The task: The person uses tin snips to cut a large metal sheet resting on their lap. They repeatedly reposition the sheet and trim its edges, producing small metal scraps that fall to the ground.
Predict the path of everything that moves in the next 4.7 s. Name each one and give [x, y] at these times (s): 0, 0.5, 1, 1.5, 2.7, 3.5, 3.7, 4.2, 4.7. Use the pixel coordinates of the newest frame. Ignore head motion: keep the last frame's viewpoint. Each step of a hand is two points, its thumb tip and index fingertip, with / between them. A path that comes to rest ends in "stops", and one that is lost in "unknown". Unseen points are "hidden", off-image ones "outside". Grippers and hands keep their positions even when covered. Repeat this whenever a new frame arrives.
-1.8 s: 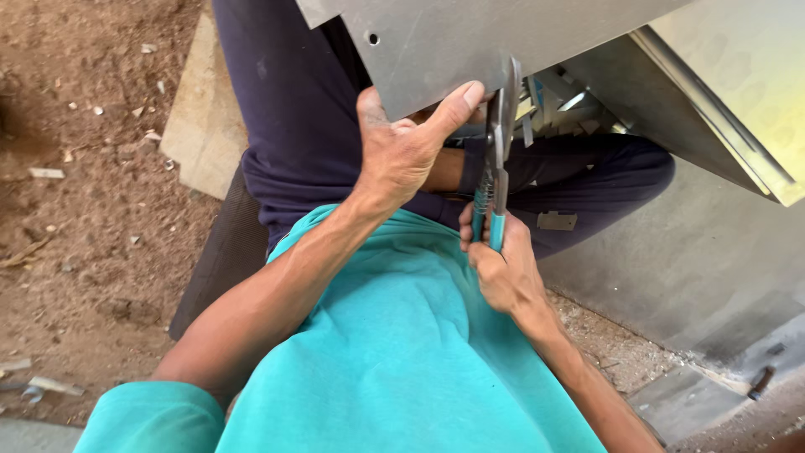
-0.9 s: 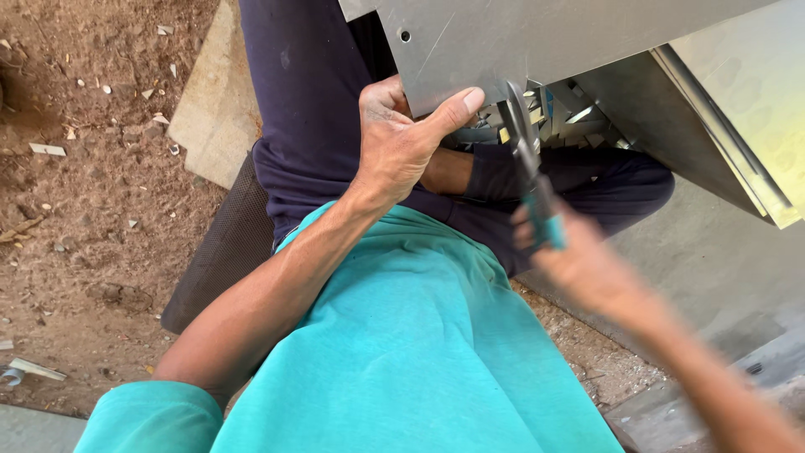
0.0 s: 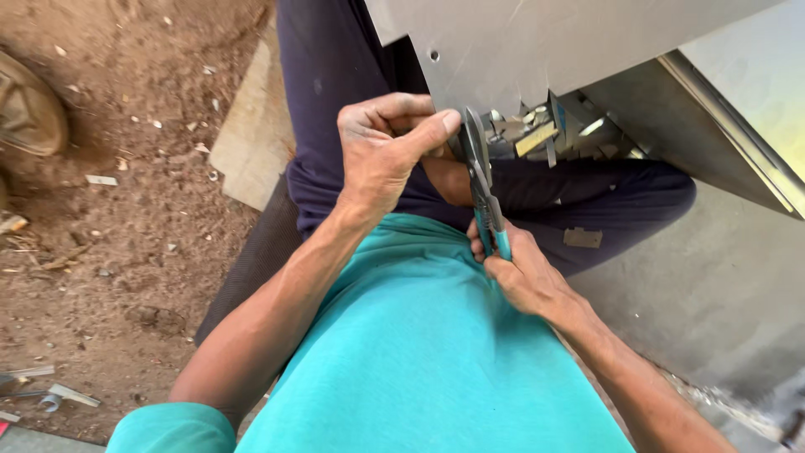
tin snips with teal handles: [484, 189] [488, 243] [443, 250] stops
large plain metal sheet: [541, 44] outside outside outside hidden hidden hidden hidden hidden
large metal sheet with blue edge: [758, 82] [758, 82] [758, 82] [758, 82] outside outside [657, 12] [585, 33] [569, 32]
small notched metal template: [582, 238] [582, 238] [582, 238] [582, 238] [582, 238] [582, 238] [542, 262] [665, 301] [658, 245]
left hand: [448, 117]/[444, 111] outside outside [420, 162]/[415, 176] outside [804, 124]/outside [592, 197]/[692, 196] [599, 187]/[659, 221] [631, 202]/[679, 227]
right hand: [495, 269]/[477, 243] [507, 299]/[501, 289] [565, 271]/[559, 227] [648, 308]/[654, 294] [793, 59]/outside [536, 284]/[560, 254] [513, 269]/[535, 250] [635, 296]/[641, 289] [666, 256]/[662, 250]

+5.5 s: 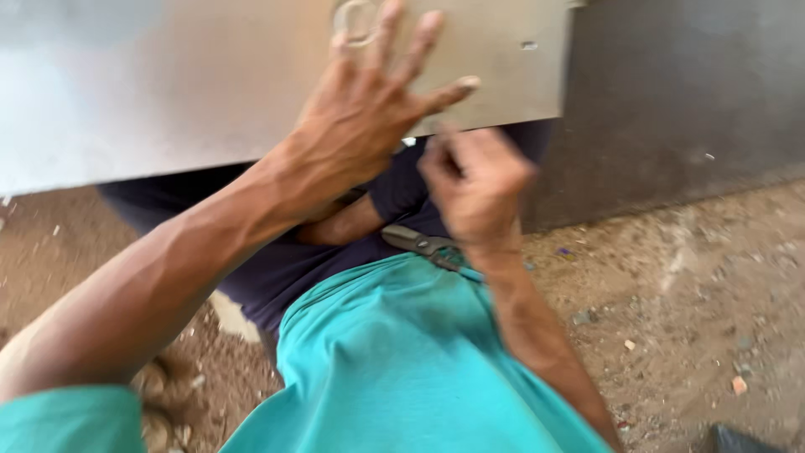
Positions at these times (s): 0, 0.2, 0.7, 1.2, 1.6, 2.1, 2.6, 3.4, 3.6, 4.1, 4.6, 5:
tin snips with teal handles: [438, 252] [438, 252] [457, 248] [461, 232] [409, 240] [454, 231] [478, 228] [474, 222] [467, 208] [519, 178] [522, 233] [510, 223]
large metal sheet with blue edge: [258, 76] [249, 92] [350, 105] [292, 165] [253, 192] [312, 185] [295, 161] [294, 167] [296, 164] [294, 151] [279, 121] [261, 127]
small notched metal template: [441, 136] [583, 127] [523, 159] stops
silver metal strip: hidden hidden hidden hidden hidden hidden hidden hidden hidden [491, 116] [518, 103] [493, 147]
left hand: [403, 122]/[471, 85] [386, 124]/[460, 92] [399, 115]/[416, 90] [217, 294]/[215, 267] [248, 311]/[260, 292] [252, 281]/[263, 249] [418, 170]/[426, 166] [412, 186]/[414, 181] [412, 188]/[415, 185] [444, 210]/[431, 183] [471, 142]/[466, 119] [431, 203]/[425, 169]
right hand: [472, 141]/[481, 132] [549, 119]/[546, 115] [504, 283]/[496, 257] [470, 298]/[456, 280] [403, 312]/[396, 292] [466, 286]/[464, 287] [451, 304]/[434, 273] [440, 280]/[430, 273] [429, 270]/[427, 270] [496, 232]/[493, 227] [503, 297]/[499, 290] [493, 288]/[488, 278]

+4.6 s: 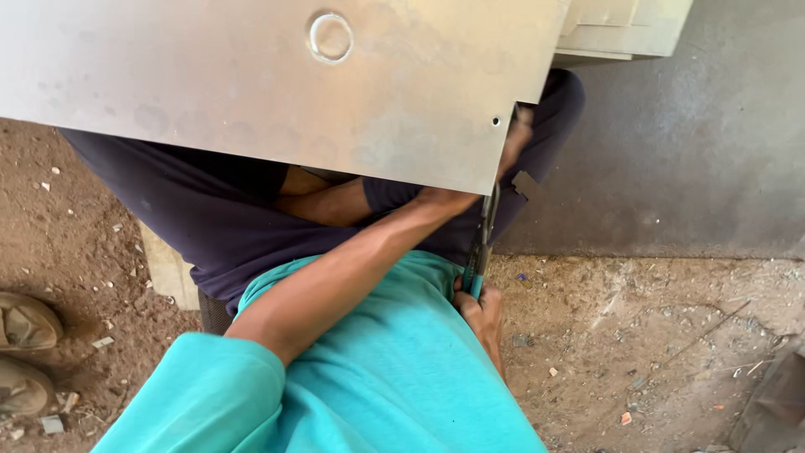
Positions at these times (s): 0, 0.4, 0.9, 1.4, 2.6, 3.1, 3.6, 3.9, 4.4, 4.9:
tin snips with teal handles: [482, 245] [475, 234] [505, 212] [529, 199] [321, 229] [316, 224] [386, 248] [445, 209] [454, 203] [447, 233]
large metal sheet with blue edge: [283, 78] [263, 78] [366, 51] [391, 62] [163, 123] [190, 120] [193, 134] [212, 115] [259, 103] [259, 97]
silver metal strip: [516, 126] [477, 153] [429, 188] stops
short metal offcut: hidden hidden hidden hidden [298, 189] [313, 198] [286, 224] [341, 205] [426, 177] [426, 177]
left hand: [468, 150]/[467, 128] [432, 198]/[429, 165] [525, 143]/[513, 152] [538, 150]/[528, 154] [191, 232]/[177, 191] [218, 234]/[213, 197] [207, 245]/[217, 216] [310, 157]/[320, 154] [418, 143]/[428, 136] [232, 138]/[242, 135]
right hand: [464, 300]/[459, 294] [459, 291]/[454, 281] [472, 259]/[458, 230] [487, 246]/[476, 236] [353, 277]/[346, 259] [357, 263]/[364, 261] [420, 297]/[418, 293] [436, 292]/[418, 263] [435, 274]/[425, 266] [451, 298]/[434, 275]

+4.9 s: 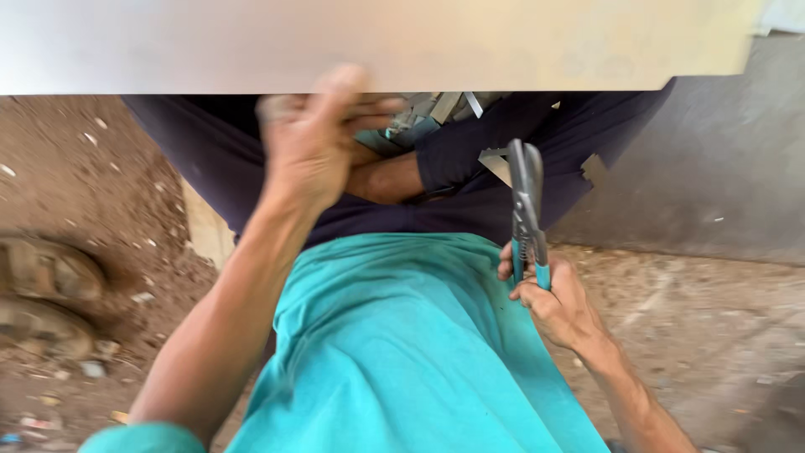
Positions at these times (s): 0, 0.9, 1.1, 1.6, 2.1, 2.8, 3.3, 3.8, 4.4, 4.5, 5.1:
tin snips with teal handles: [527, 220] [532, 153] [533, 142] [598, 139] [599, 136] [470, 187] [362, 165] [404, 137] [409, 122] [413, 123] [480, 242]
large metal sheet with blue edge: [377, 44] [306, 49] [304, 51] [310, 49] [357, 38] [225, 108] [218, 141] [252, 125] [230, 144] [232, 139] [219, 111]
left hand: [340, 88]/[348, 85] [472, 77]/[488, 74] [515, 76]/[526, 73] [558, 43]/[563, 63] [574, 95]/[576, 73] [238, 131]/[242, 118] [252, 157]/[282, 145] [300, 144]/[309, 138] [405, 88]/[418, 71] [410, 91]/[424, 77] [413, 78]/[426, 88]
right hand: [524, 288]/[504, 261] [501, 241]/[488, 212] [480, 248]/[474, 224] [613, 217]/[613, 217] [575, 215]/[569, 208] [493, 236]/[480, 228] [455, 216]/[428, 202] [499, 165]/[506, 167] [424, 217]/[421, 212] [422, 211]/[421, 212] [516, 277]/[525, 255]

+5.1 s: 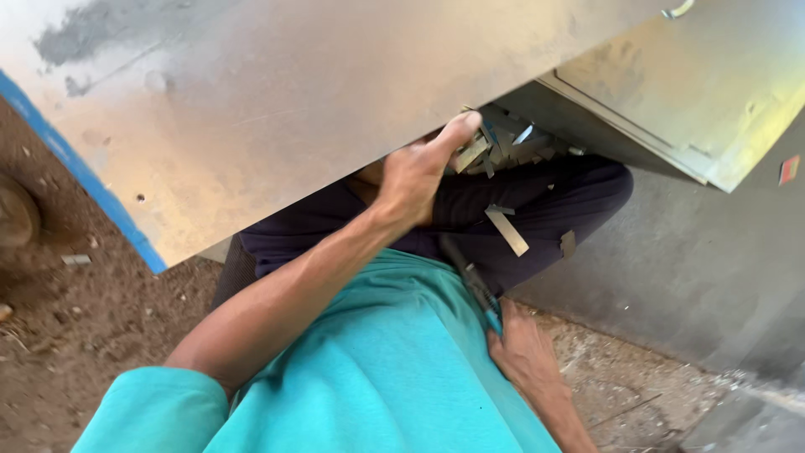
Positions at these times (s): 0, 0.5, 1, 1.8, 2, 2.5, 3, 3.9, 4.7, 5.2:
tin snips with teal handles: [474, 283] [492, 314] [492, 314] [492, 314] [492, 314] [492, 314] [492, 314] [492, 314] [489, 306] [575, 313]
large metal sheet with blue edge: [277, 94] [254, 59] [285, 41] [440, 53] [409, 51] [403, 44] [403, 10] [399, 40] [501, 118] [557, 155]
small notched metal template: [567, 244] [556, 211] [543, 175] [571, 221] [592, 189] [575, 149] [533, 223] [530, 235] [544, 248] [544, 248]
left hand: [470, 126]/[469, 136] [341, 193]/[370, 170] [133, 192]/[135, 183] [489, 204]/[475, 220] [487, 195]/[476, 198] [485, 200]/[474, 200] [492, 202]/[482, 192] [489, 208]/[478, 179] [524, 211]/[516, 210] [610, 231]/[603, 232]
right hand: [493, 323]/[502, 305] [509, 186]/[516, 158] [533, 176]/[540, 154] [590, 236]/[601, 231] [598, 208]/[608, 194] [590, 181]/[590, 171] [578, 226]/[567, 213] [584, 237]/[562, 215] [505, 356]/[521, 339] [556, 362]/[545, 332]

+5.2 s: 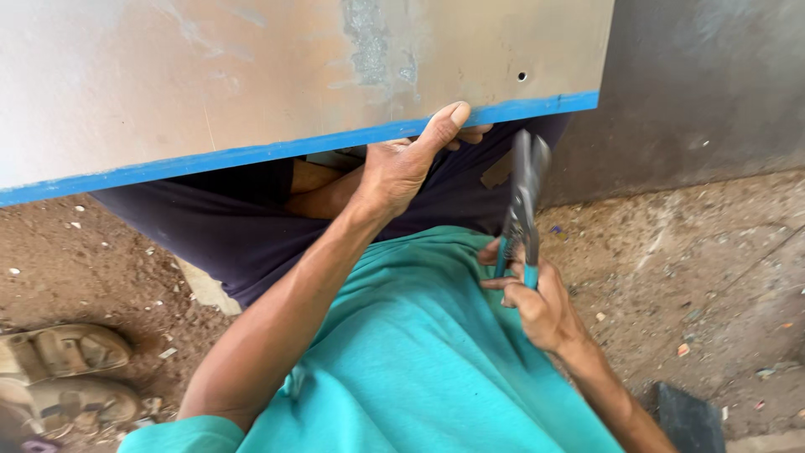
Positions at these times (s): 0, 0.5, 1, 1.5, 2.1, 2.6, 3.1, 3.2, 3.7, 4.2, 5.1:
tin snips with teal handles: [522, 214] [505, 171] [459, 239] [232, 253] [216, 248] [175, 238] [222, 241] [260, 248] [212, 211] [166, 200] [371, 159]
large metal sheet with blue edge: [289, 76] [320, 66] [224, 94] [15, 169] outside outside outside outside outside outside [162, 87]
blue-edged metal strip: hidden hidden hidden [102, 240] [94, 239] [98, 249] [170, 274] hidden hidden hidden hidden
left hand: [457, 112]/[469, 114] [472, 104]/[479, 101] [205, 158]/[211, 150] [130, 261]/[140, 252] [115, 255]/[125, 264] [114, 267]/[122, 268] [182, 306]/[169, 284] [122, 308]/[77, 264] [60, 277]/[54, 243] [44, 279]/[37, 244] [307, 98]/[312, 87]
right hand: [512, 281]/[493, 251] [496, 243]/[483, 234] [479, 285]/[469, 273] [283, 302]/[273, 277] [254, 285]/[252, 281] [218, 278]/[220, 266] [260, 264]/[262, 260] [288, 264]/[288, 259] [276, 239]/[261, 229] [213, 209]/[222, 202] [359, 238]/[346, 195]

